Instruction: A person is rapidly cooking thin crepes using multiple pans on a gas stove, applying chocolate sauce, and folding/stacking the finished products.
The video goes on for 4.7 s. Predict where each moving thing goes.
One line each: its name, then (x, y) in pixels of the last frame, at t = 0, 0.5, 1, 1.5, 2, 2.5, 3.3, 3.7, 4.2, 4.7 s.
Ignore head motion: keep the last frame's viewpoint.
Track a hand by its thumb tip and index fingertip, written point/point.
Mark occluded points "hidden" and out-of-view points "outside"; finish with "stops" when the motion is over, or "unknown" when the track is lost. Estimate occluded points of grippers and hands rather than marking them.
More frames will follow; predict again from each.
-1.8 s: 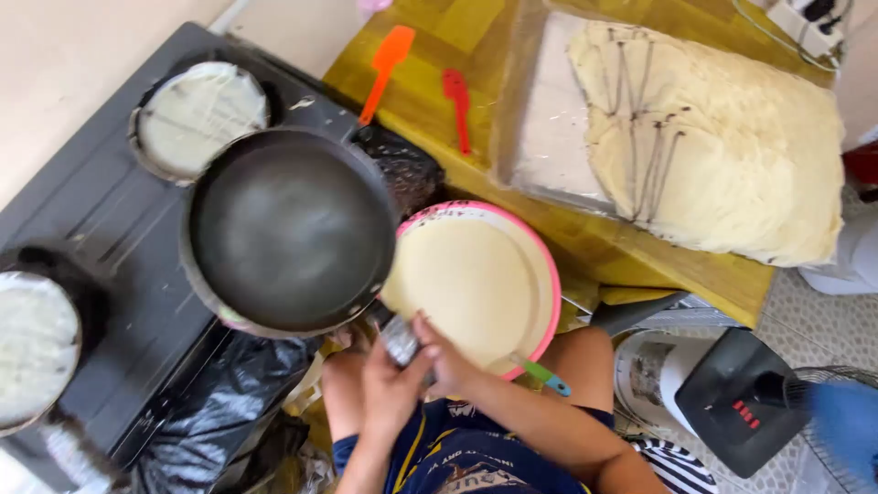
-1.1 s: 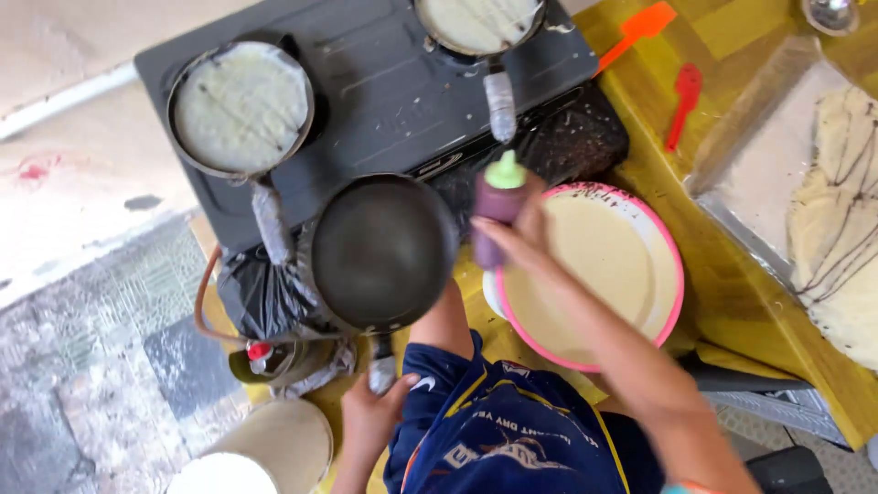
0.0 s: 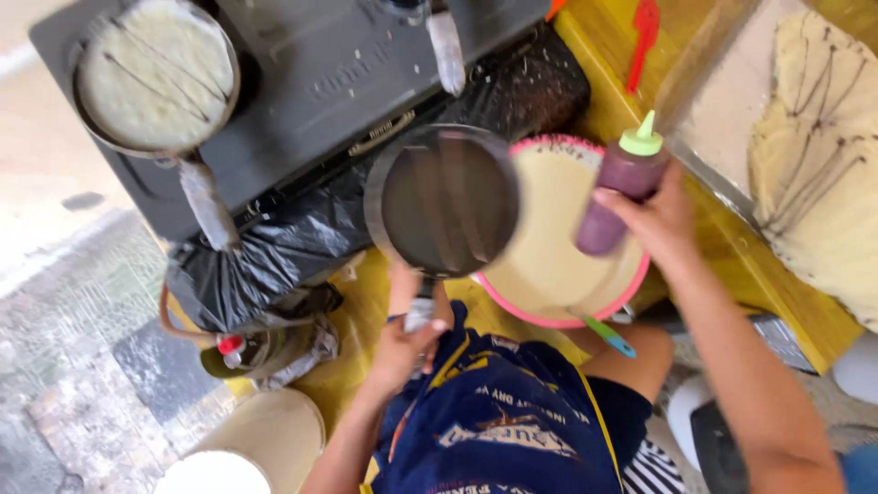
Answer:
small black frying pan with wrapped handle: (444, 202) (322, 96) (273, 93) stops
chocolate squeeze bottle with green cap: (621, 189) (510, 95) (490, 107) stops
thin crepe with chocolate stripes: (820, 80) (820, 80) (825, 84) (841, 83) outside outside outside outside hidden hidden
thin crepe with chocolate stripes: (809, 185) (809, 185) (809, 185) (809, 185) (809, 185) (809, 185) (827, 92) outside (820, 84) (820, 84)
left hand: (441, 324)/(431, 336) (344, 205)/(350, 219) (631, 210)/(628, 166) (773, 83)/(800, 46) outside (804, 79)/(792, 68) (805, 67)/(808, 66) outside (776, 125)/(796, 90) (626, 223)/(634, 206)
right hand: (590, 200)/(626, 172) (480, 119)/(529, 75) (832, 104)/(835, 98) (836, 91)/(834, 88) outside (877, 101)/outside outside outside (846, 126)/(859, 113) (715, 208)/(704, 193)

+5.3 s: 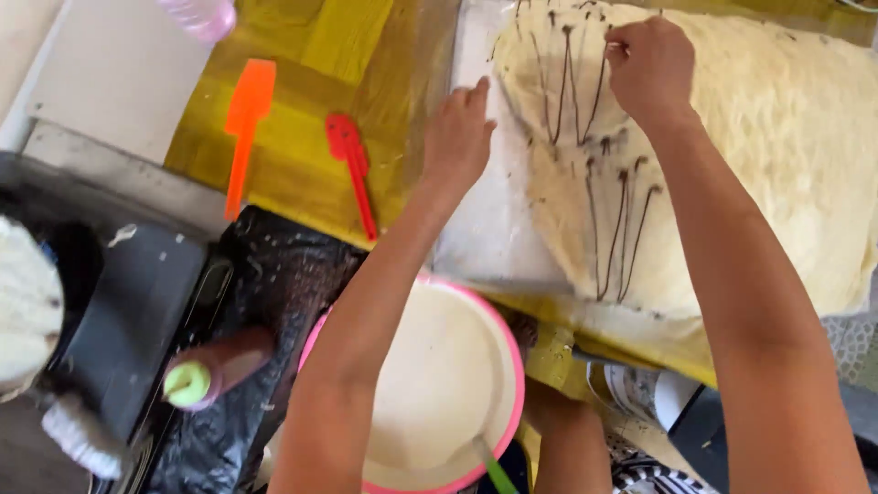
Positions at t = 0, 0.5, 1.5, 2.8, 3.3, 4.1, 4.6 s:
small black frying pan with wrapped handle: (27, 446) (27, 446) (27, 446) (331, 451) (352, 435) (355, 415) outside
ladle with green handle: (494, 467) (494, 467) (494, 467) (511, 466) outside outside outside
left hand: (491, 123)/(481, 81) (541, 44)/(530, 39) (404, 428)/(378, 400) outside outside outside outside
right hand: (615, 46)/(608, 39) (578, 22)/(577, 22) (571, 145)/(564, 137) (588, 493)/outside outside outside outside

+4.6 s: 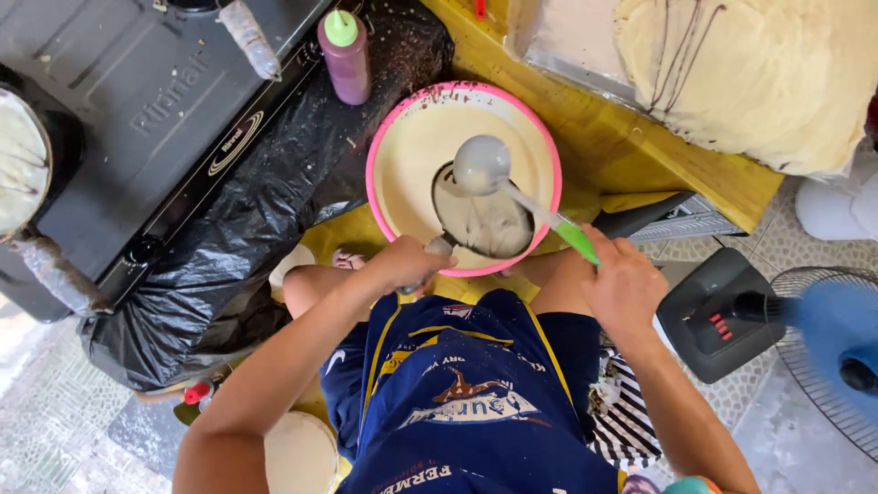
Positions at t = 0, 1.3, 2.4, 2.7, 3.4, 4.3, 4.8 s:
small black frying pan with wrapped handle: (483, 213) (476, 167) (476, 186) (437, 169) (244, 217) (8, 178) (8, 178)
small black frying pan with wrapped handle: (16, 165) (16, 165) (16, 165) (16, 165) outside (632, 20) outside
ladle with green handle: (532, 207) (588, 195) (527, 251) (521, 264) hidden (536, 266) (536, 266)
thin crepe with chocolate stripes: (18, 165) (18, 165) (18, 165) (18, 165) outside (632, 13) outside
left hand: (451, 265)/(434, 275) (443, 280)/(428, 286) (388, 250)/(388, 245) (416, 253)/(398, 256) (315, 322)/(318, 324) (106, 212)/(117, 235) unknown
right hand: (593, 256)/(589, 228) (693, 272)/(656, 240) (551, 275)/(545, 269) (529, 277)/(528, 280) (0, 259)/(8, 268) (640, 137)/(634, 159) (708, 40)/outside

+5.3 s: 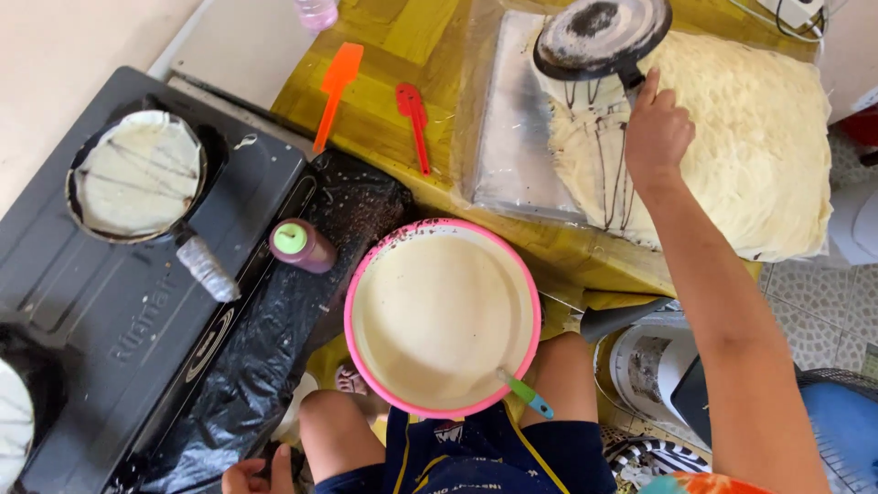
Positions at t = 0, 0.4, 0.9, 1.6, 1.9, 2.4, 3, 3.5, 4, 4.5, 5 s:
small black frying pan with wrapped handle: (601, 34) (418, 49) (156, 423) (410, 365) (431, 366) (297, 367) (239, 422) (400, 354) (407, 325) (384, 324) (412, 302)
chocolate squeeze bottle with green cap: (302, 246) (302, 246) (302, 246) (443, 357) (478, 399) (408, 302) (250, 318) stops
ladle with green handle: (519, 388) (519, 388) (519, 388) (519, 388) (519, 388) (519, 388) (520, 352) (521, 323) (494, 353) (467, 328) (468, 377)
left hand: (286, 449)/(265, 472) (394, 387)/(369, 351) outside (418, 470)/(409, 493) (438, 470)/(427, 490) outside outside (388, 462)/(364, 477) (387, 413)/(376, 432) (371, 417)/(380, 442) (425, 411)/(429, 430)
right hand: (657, 131)/(658, 70) (471, 203)/(479, 178) (313, 317)/(343, 273) (465, 398)/(453, 344) (489, 417)/(490, 375) (383, 324)/(407, 278) (449, 359)/(455, 338) (556, 340)/(555, 335) (559, 390)/(552, 359) (539, 375)/(522, 353) (543, 426)/(527, 405)

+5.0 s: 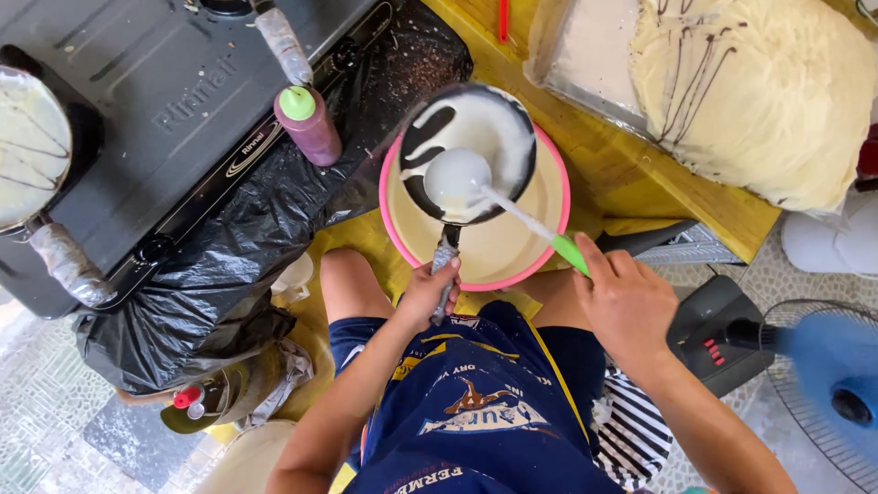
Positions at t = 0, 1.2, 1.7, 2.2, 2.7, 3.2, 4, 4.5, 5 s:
small black frying pan with wrapped handle: (466, 154) (460, 196) (470, 201) (448, 178) (444, 161) outside outside stops
small black frying pan with wrapped handle: (274, 30) (274, 30) (274, 30) (274, 30) outside outside outside outside (187, 131)
chocolate squeeze bottle with green cap: (307, 125) (307, 125) (307, 125) (307, 125) (307, 125) (307, 125) (307, 125) (307, 125) (378, 155)
ladle with green handle: (521, 217) (561, 224) (526, 265) (531, 273) stops
left hand: (457, 259)/(455, 279) (404, 274)/(382, 276) (384, 264)/(389, 280) (396, 261)/(379, 269) (435, 245)/(426, 268) (311, 14)/(328, 42) (355, 82)/(398, 94) (467, 154)/(463, 130) (308, 284)/(310, 289)
right hand: (586, 268)/(581, 241) (598, 263)/(599, 248) (548, 276)/(552, 293) (528, 226)/(539, 230) (263, 28)/(275, 43) (540, 1)/outside (721, 78)/(752, 28) (670, 32)/(673, 19) (359, 165)/(378, 142)

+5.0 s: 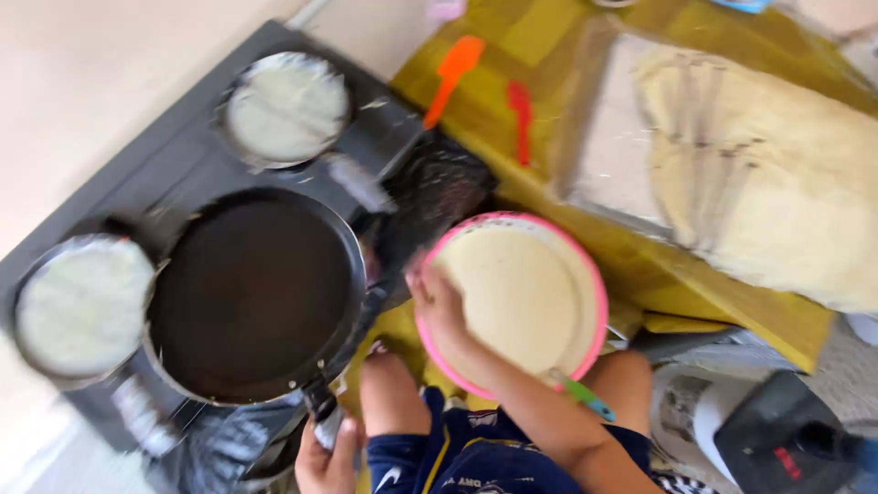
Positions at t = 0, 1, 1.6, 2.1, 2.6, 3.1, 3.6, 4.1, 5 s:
small black frying pan with wrapped handle: (255, 296) (522, 361) (477, 348) (118, 444) (447, 358) (474, 327) (490, 324) (477, 315) (553, 361)
chocolate squeeze bottle with green cap: (418, 292) (565, 354) (586, 403) (338, 276) stops
ladle with green handle: (576, 391) (576, 391) (576, 391) (576, 391) (571, 391) (619, 346) (562, 358) (562, 334) (593, 349)
left hand: (353, 425)/(354, 428) (504, 452)/(486, 453) (471, 446)/(458, 460) outside (434, 462)/(408, 482) (433, 398)/(406, 405) (453, 379)/(443, 398) (454, 395)/(461, 416) (503, 425)/(485, 434)
right hand: (400, 299)/(418, 275) (577, 398)/(572, 338) (571, 411)/(562, 352) (326, 304)/(349, 257) (572, 423)/(593, 409) (667, 367)/(664, 360) (630, 405)/(615, 375) (636, 386)/(614, 357) (645, 407)/(644, 375)

